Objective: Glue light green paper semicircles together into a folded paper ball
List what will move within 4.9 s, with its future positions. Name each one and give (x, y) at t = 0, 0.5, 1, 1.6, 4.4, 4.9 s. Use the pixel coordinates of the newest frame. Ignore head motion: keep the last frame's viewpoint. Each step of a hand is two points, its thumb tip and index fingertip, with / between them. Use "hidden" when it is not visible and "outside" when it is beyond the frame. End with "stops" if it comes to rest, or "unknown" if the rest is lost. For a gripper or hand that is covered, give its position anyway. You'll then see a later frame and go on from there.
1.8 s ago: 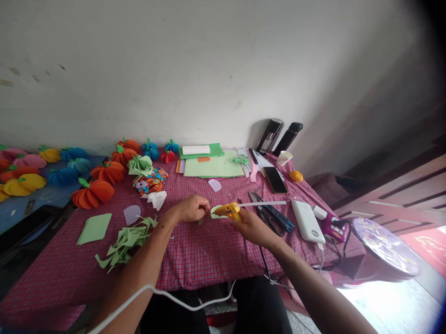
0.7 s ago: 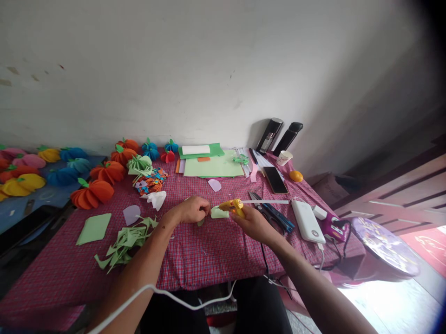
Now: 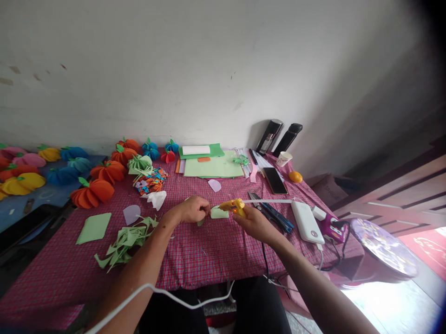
yellow hot glue gun: (234, 205) (238, 205) (235, 205) (238, 207) hidden (273, 203)
light green paper semicircle: (201, 223) (201, 222) (200, 222) (201, 223) (219, 210) (221, 208)
left hand: (200, 214)/(207, 217) (201, 214)/(206, 217) (201, 214)/(207, 217) (200, 214)/(210, 217) (216, 203)/(217, 205) (218, 202)/(219, 202)

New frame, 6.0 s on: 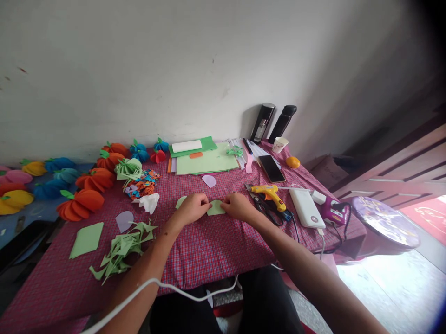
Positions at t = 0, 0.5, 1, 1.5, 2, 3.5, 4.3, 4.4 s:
left hand: (211, 205)/(207, 209) (210, 205)/(207, 208) (210, 206)/(207, 208) (210, 208)/(212, 212) (212, 210)/(212, 211) (207, 203)/(214, 204) (215, 195)/(218, 205) (214, 195)/(218, 205)
right hand: (223, 204)/(225, 208) (223, 204)/(225, 208) (224, 205)/(225, 206) (229, 208)/(231, 211) (244, 214)/(248, 215) (233, 216)/(234, 219) (221, 224)/(219, 223) (221, 224)/(219, 224)

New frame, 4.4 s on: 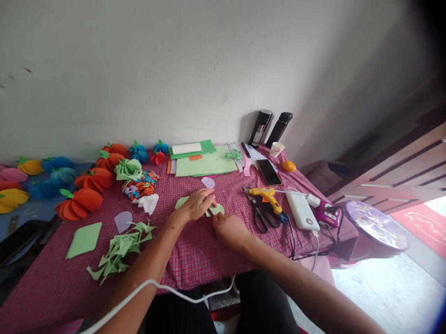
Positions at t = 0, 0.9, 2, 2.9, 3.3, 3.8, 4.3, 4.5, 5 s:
left hand: (213, 196)/(216, 206) (214, 196)/(216, 207) (209, 213)/(209, 209) (213, 210)/(210, 212) (213, 203)/(210, 207) (215, 211)/(213, 209) (184, 195)/(186, 193) (185, 205)/(188, 199) (186, 209)/(189, 202)
right hand: (219, 225)/(218, 225) (218, 226)/(220, 225) (222, 211)/(222, 210) (219, 211)/(221, 215) (218, 210)/(221, 216) (219, 212)/(221, 216) (221, 203)/(223, 208) (221, 200)/(222, 202) (228, 219)/(226, 222)

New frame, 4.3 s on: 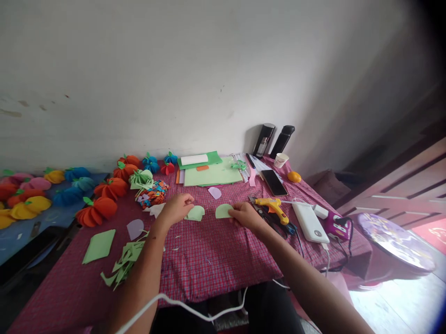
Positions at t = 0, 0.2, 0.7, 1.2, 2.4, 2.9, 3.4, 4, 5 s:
yellow hot glue gun: (273, 205) (273, 205) (273, 205) (273, 205) (273, 205) (273, 203) (256, 202) (232, 211) (236, 209)
light green paper semicircle: hidden hidden (198, 212) (198, 208) (217, 209) (208, 200) (203, 229) (204, 234) (205, 235)
left hand: (193, 204)/(194, 202) (193, 214)/(196, 208) (194, 218)/(197, 211) (193, 210)/(195, 213) (213, 210)/(209, 217) (205, 201)/(204, 206) (199, 224)/(197, 225) (200, 228)/(200, 230) (201, 228)/(200, 230)
right hand: (228, 212)/(230, 218) (228, 210)/(229, 212) (235, 228)/(233, 232) (224, 223)/(221, 221) (247, 221)/(243, 221) (277, 211)/(279, 216) (256, 212)/(257, 215) (233, 222)/(232, 223) (239, 219)/(241, 222)

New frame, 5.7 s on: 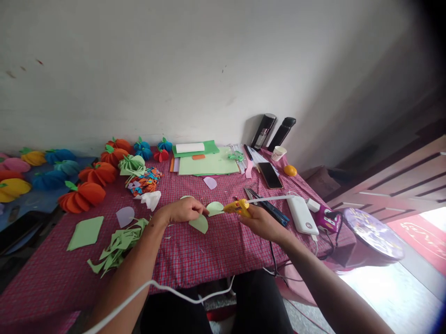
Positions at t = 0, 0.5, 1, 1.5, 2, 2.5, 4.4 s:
yellow hot glue gun: (239, 206) (228, 209) (224, 206) (228, 209) (234, 207) (232, 208) (244, 202)
left hand: (195, 217)/(194, 220) (195, 217)/(207, 218) (195, 216)/(205, 218) (194, 217)/(207, 218) (195, 217)/(207, 219) (195, 217)/(207, 218) (196, 217)/(203, 220)
right hand: (242, 218)/(234, 214) (231, 221)/(223, 217) (227, 218)/(224, 217) (231, 221)/(231, 222) (237, 218)/(236, 220) (236, 220)/(235, 221) (244, 215)/(242, 212)

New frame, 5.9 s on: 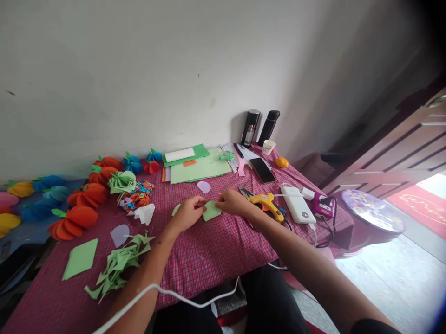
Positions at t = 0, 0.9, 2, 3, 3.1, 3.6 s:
left hand: (208, 208)/(209, 204) (205, 210)/(207, 208) (205, 216)/(209, 222) (200, 222)/(210, 224) stops
right hand: (218, 204)/(221, 207) (216, 207)/(221, 209) (213, 210)/(213, 210) (215, 222)/(209, 211) (216, 225)/(210, 212) (215, 233)/(212, 215)

